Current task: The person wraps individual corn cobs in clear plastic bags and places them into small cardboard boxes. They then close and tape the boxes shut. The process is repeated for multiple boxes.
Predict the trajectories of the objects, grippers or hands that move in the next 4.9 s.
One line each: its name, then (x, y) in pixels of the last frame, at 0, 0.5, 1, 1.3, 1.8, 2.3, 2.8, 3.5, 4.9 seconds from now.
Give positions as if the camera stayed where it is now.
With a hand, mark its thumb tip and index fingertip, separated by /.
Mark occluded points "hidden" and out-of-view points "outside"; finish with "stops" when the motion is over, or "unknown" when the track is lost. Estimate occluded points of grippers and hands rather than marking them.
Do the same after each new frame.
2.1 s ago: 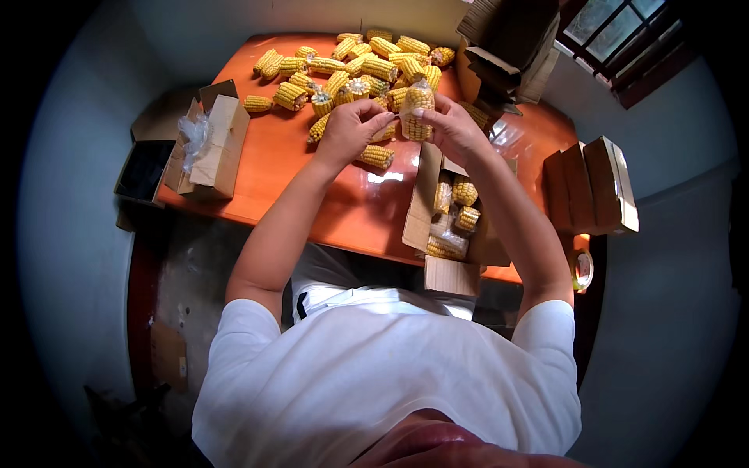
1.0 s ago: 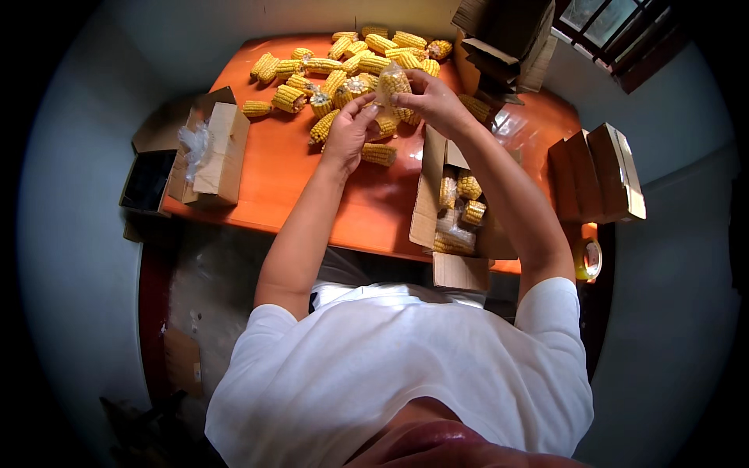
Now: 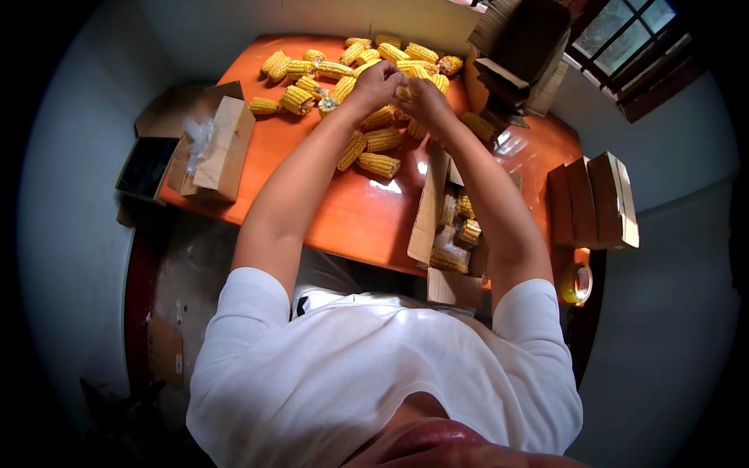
slender yellow corn cob: (448, 209) (448, 209) (448, 209) (448, 209) (464, 191) (480, 171) (453, 160) (434, 146) (393, 98)
clear plastic bags: (398, 94) (409, 85) (381, 85) (363, 120) (432, 251) (433, 229) (416, 135) (399, 191) (337, 163)
left hand: (404, 77)/(401, 80) (395, 41)/(396, 46) (372, 40)/(375, 44) (356, 84)/(369, 82) (440, 251)/(429, 243) (440, 234)/(437, 224) (438, 143)/(422, 132) (400, 128)/(415, 124) (337, 108)/(354, 107)
right hand: (400, 102)/(403, 82) (422, 60)/(421, 62) (434, 61)/(430, 52) (459, 222)/(455, 207) (441, 214)/(441, 206) (489, 159)/(481, 152) (466, 127)/(437, 123) (428, 134)/(427, 116) (377, 118)/(399, 90)

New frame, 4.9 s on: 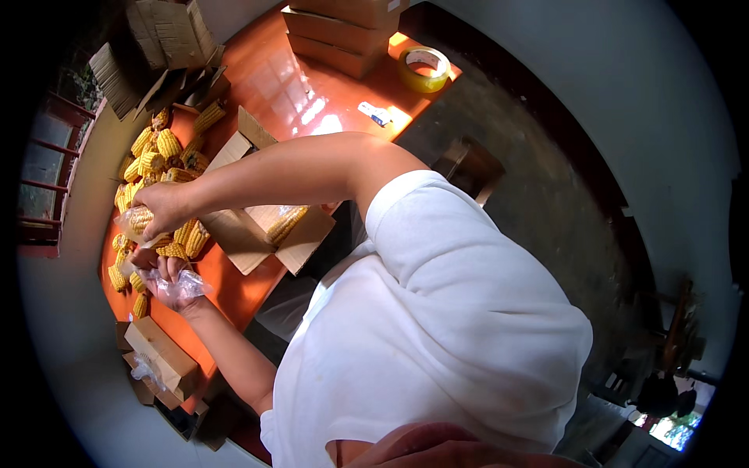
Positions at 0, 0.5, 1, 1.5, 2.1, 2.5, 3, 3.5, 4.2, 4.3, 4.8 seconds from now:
slender yellow corn cob: (138, 221) (140, 211) (152, 219) (145, 192) hidden hidden hidden hidden hidden hidden hidden
clear plastic bags: (178, 284) (192, 280) (165, 264) (150, 230) (123, 253) (118, 281) (118, 305) (137, 302) (121, 261) (125, 262) (112, 361)
left hand: (138, 269)/(138, 257) (161, 249)/(167, 246) (144, 229)/(147, 228) (124, 200)/(129, 202) (82, 257)/(86, 258) (71, 276)/(75, 271) (80, 295)/(84, 285) (111, 285)/(113, 278) (114, 274)/(113, 270) (119, 264)/(115, 259) (113, 368)/(112, 365)
right hand: (149, 241)/(139, 206) (148, 234)/(139, 199) (167, 223)/(138, 209) (153, 200)/(142, 189) (165, 169)/(162, 165) (262, 169)/(254, 162) (161, 220)/(144, 212) (102, 215)/(102, 214) (104, 212)/(109, 212) (110, 229)/(115, 229) (168, 245)/(161, 243)

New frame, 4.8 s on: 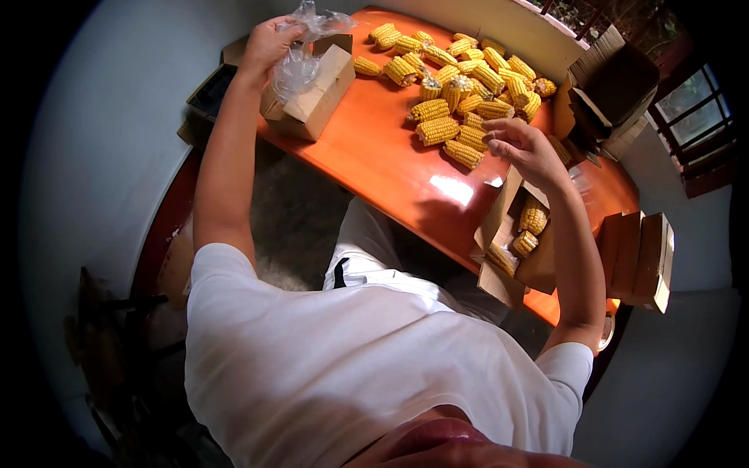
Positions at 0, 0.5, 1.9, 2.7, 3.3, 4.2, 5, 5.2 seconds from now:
thick yellow corn cob: (534, 218) hidden hidden (523, 194) (554, 162) (554, 161) (545, 155) (535, 145)
clear plastic bags: (314, 26) (317, 76) hidden hidden hidden hidden hidden hidden
clear plastic bags: hidden hidden hidden (521, 193) (562, 149) (534, 152) (505, 141) (480, 161)
left hand: (305, 26)/(306, 24) (299, 85)/(297, 87) (489, 236)/(494, 233) (497, 206)/(501, 204) (536, 157)/(533, 147) (525, 158)/(527, 150) (490, 120)/(499, 139) (505, 111)/(506, 108)
right hand: (491, 142)/(483, 127) (498, 226)/(490, 208) (522, 219)/(532, 203) (523, 202)/(545, 184) (558, 166)/(544, 153) (561, 164)/(551, 148) (548, 161)/(548, 139) (526, 159)/(541, 132)

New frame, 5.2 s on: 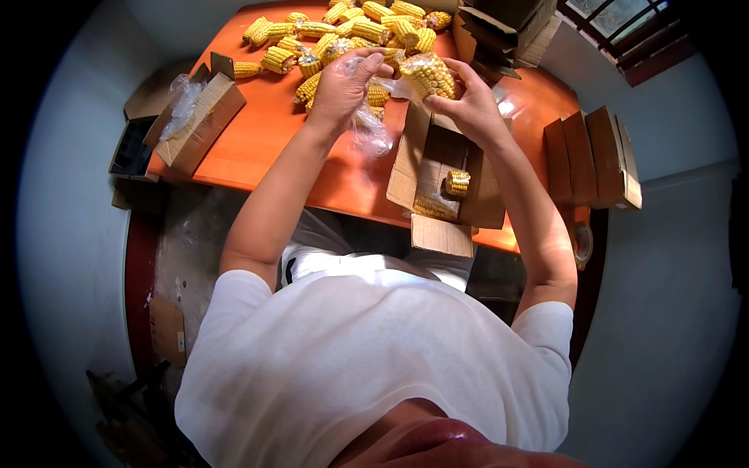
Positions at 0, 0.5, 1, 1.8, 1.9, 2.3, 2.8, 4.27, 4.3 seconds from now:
thick yellow corn cob: (429, 78) (439, 50) (444, 56) (451, 66) stops
short corn cob piece: (458, 184) (458, 184) (458, 184) (458, 184) (456, 183) (463, 123) (455, 100) (441, 103) (442, 101)
clear plastic bags: (374, 117) (414, 58) (413, 66) (359, 45) (356, 52) (343, 105) (393, 95) (384, 164) (387, 162)
left hand: (380, 56)/(386, 53) (436, 40)/(424, 38) (442, 34)/(432, 33) outside outside (376, 58)/(345, 72) (419, 99)/(413, 99) (393, 88)/(414, 73) (395, 89)/(415, 70)
right hand: (425, 96)/(436, 64) (442, 63)/(449, 34) (437, 56)/(445, 52) (464, 154)/(456, 141) (467, 193)/(455, 171) (466, 127)/(452, 110) (475, 98)/(447, 84) (433, 119)/(430, 81) (434, 119)/(430, 81)

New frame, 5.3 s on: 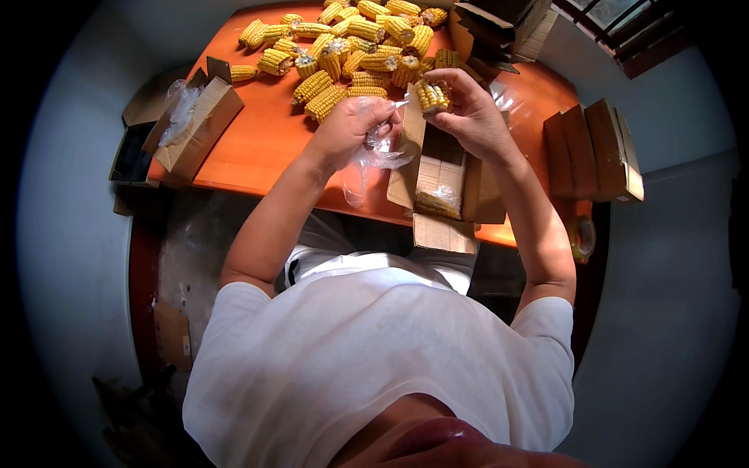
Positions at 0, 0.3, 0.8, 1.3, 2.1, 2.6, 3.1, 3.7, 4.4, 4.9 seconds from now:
short corn cob piece: (432, 96) (424, 99) (423, 95) (411, 100) (374, 37) (365, 43) hidden hidden hidden hidden
long yellow corn cob: (438, 206) (438, 206) (438, 206) (438, 206) (438, 206) (438, 206) (438, 206) (427, 207) (485, 93) (453, 61)
clear plastic bags: (374, 154) (376, 163) (359, 175) (361, 150) (332, 82) (335, 70) (348, 61) (327, 42) (364, 111) (403, 87)
left hand: (390, 101)/(397, 115) (371, 86)/(389, 78) (346, 96)/(367, 97) (385, 107)/(390, 106) (360, 42)/(358, 47) (359, 41)/(357, 34) (366, 17)/(358, 15) outside/(309, 3) (389, 80)/(361, 81) (432, 85)/(422, 76)
right hand: (428, 116)/(421, 81) (422, 119)/(415, 82) (425, 117)/(415, 78) (421, 116)/(410, 86) (375, 49)/(375, 17) (369, 56)/(359, 14) (363, 48)/(371, 35) (442, 215)/(440, 200) (492, 101)/(482, 95) (474, 61)/(443, 58)

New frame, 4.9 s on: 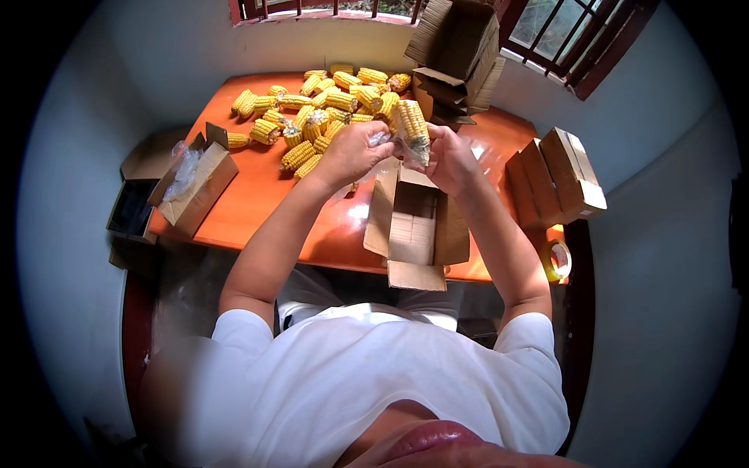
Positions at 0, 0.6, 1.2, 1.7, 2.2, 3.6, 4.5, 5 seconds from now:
long yellow corn cob: (411, 125) (412, 126) (403, 127) (402, 131) (391, 135) (349, 110) hidden hidden
clear plastic bags: (374, 152) (372, 169) (369, 176) (366, 193) (359, 202) (332, 126) (321, 79) (269, 127)
left hand: (398, 148)/(390, 141) (360, 123)/(375, 128) (356, 130)/(375, 126) (355, 143)/(369, 159) (366, 161)/(374, 174) (341, 103)/(335, 106) (306, 48)/(312, 48) (267, 121)/(265, 115)
right hand: (430, 122)/(405, 123) (411, 130)/(405, 119) (398, 147)/(396, 117) (401, 135)/(396, 118) (389, 137)/(386, 119) (353, 126)/(353, 103) (331, 77)/(334, 67) (315, 124)/(309, 116)

